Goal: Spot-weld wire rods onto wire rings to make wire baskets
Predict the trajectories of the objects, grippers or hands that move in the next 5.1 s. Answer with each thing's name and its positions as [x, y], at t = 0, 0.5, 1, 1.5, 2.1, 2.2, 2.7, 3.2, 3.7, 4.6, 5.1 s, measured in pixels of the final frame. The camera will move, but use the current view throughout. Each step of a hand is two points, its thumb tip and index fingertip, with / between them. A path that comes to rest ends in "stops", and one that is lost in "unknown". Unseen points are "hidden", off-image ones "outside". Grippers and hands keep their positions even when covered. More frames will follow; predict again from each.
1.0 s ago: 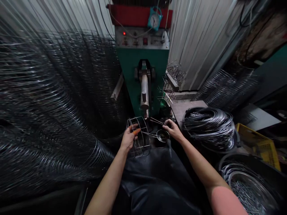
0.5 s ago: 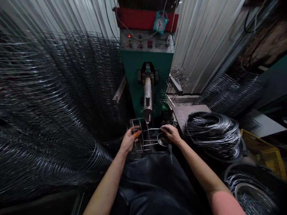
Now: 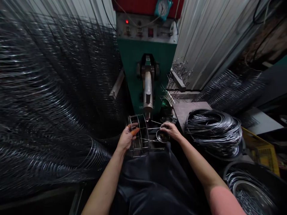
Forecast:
oval wire basket: [139, 136] [141, 137] [142, 136] [142, 136] [142, 136] [142, 136] [139, 135] [140, 134] [141, 131] [141, 129] [135, 168]
pair of curved wire rods: [156, 124] [155, 121] [155, 120] [156, 118] [163, 120] [162, 120] [168, 119] [155, 122] [155, 119] [155, 116] [165, 122]
left hand: [140, 130]/[137, 125] [141, 129]/[139, 124] [142, 128]/[139, 123] [142, 126]/[139, 122] [142, 127]/[139, 122] [142, 127]/[139, 122] [138, 127]/[135, 122] [141, 126]/[138, 122] [140, 123]/[137, 119] [141, 120]/[138, 117] [115, 154]/[122, 148]
right hand: [160, 129]/[161, 128] [160, 124]/[158, 124] [160, 122]/[159, 122] [159, 120]/[159, 121] [174, 123]/[170, 118] [174, 123]/[169, 120] [179, 132]/[177, 131] [158, 125]/[157, 124] [158, 121]/[157, 121] [157, 120]/[156, 120] [173, 165]/[170, 147]

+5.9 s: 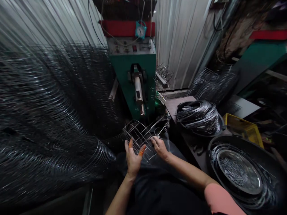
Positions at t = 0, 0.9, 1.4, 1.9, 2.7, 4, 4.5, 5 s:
oval wire basket: [141, 140] [139, 126] [140, 125] [141, 125] [139, 122] hidden hidden [147, 162]
pair of curved wire rods: [162, 122] [147, 117] [147, 115] [150, 113] [146, 111] hidden hidden [153, 111]
left hand: [144, 148]/[133, 140] [138, 121]/[133, 120] [137, 119]/[133, 118] [138, 118]/[133, 118] [136, 115]/[132, 116] unknown
right hand: [151, 139]/[149, 142] [148, 115]/[148, 116] [148, 112]/[148, 113] [152, 114]/[153, 112] [147, 113]/[149, 113] unknown

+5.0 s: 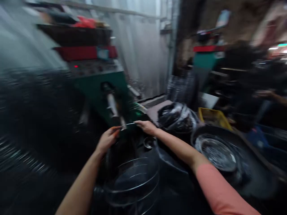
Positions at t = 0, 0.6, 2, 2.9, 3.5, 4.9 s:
oval wire basket: [133, 182] [136, 184] [135, 182] [134, 181] [133, 179] [143, 166]
pair of curved wire rods: [128, 124] [119, 130] [118, 131] [119, 130] [120, 130] [147, 127]
right hand: [140, 126]/[138, 124] [126, 130]/[124, 129] [125, 131]/[123, 131] [124, 130]/[127, 131] [127, 129]/[128, 131] [172, 181]/[168, 179]

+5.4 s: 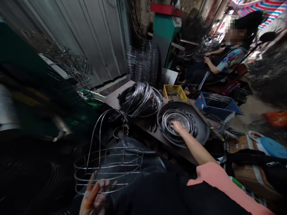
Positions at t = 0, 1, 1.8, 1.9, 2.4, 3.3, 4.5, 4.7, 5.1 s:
oval wire basket: [108, 169] [58, 201] [49, 190] [48, 188] [48, 181] [41, 185] outside [71, 200] [77, 198]
pair of curved wire rods: [104, 118] [67, 149] [55, 144] [54, 143] [49, 144] [43, 146] [51, 151] [35, 151] [59, 149]
short wire piece: hidden [76, 149] [58, 143] [57, 142] [55, 139] hidden hidden hidden hidden
left hand: [104, 189]/[95, 173] [65, 211]/[44, 207] [44, 200]/[36, 194] [43, 198]/[36, 193] [33, 192]/[25, 191] [32, 194]/[20, 195] outside outside outside
right hand: [171, 125]/[171, 123] [71, 151]/[81, 150] [56, 144]/[66, 145] [54, 143]/[64, 144] [53, 141]/[63, 142] [55, 165]/[62, 167] [171, 122]/[172, 124] unknown

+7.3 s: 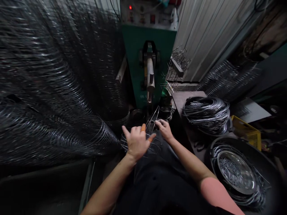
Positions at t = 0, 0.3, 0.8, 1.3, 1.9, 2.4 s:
oval wire basket: [140, 145] [142, 142] [142, 133] [140, 123] [140, 124] [136, 122]
pair of curved wire rods: [154, 117] [156, 114] [154, 106] [153, 100] [153, 101] [150, 102]
short wire piece: [155, 121] [156, 120] [154, 110] [153, 103] [153, 103] hidden
left hand: [150, 134]/[142, 125] [154, 128]/[149, 124] [152, 115]/[148, 115] [152, 106]/[148, 106] [151, 106]/[147, 106] [149, 107]/[145, 106]
right hand: [156, 121]/[156, 125] [157, 120]/[155, 124] [154, 109]/[154, 114] [154, 101]/[153, 105] [153, 101]/[152, 105] [153, 124]/[151, 122]

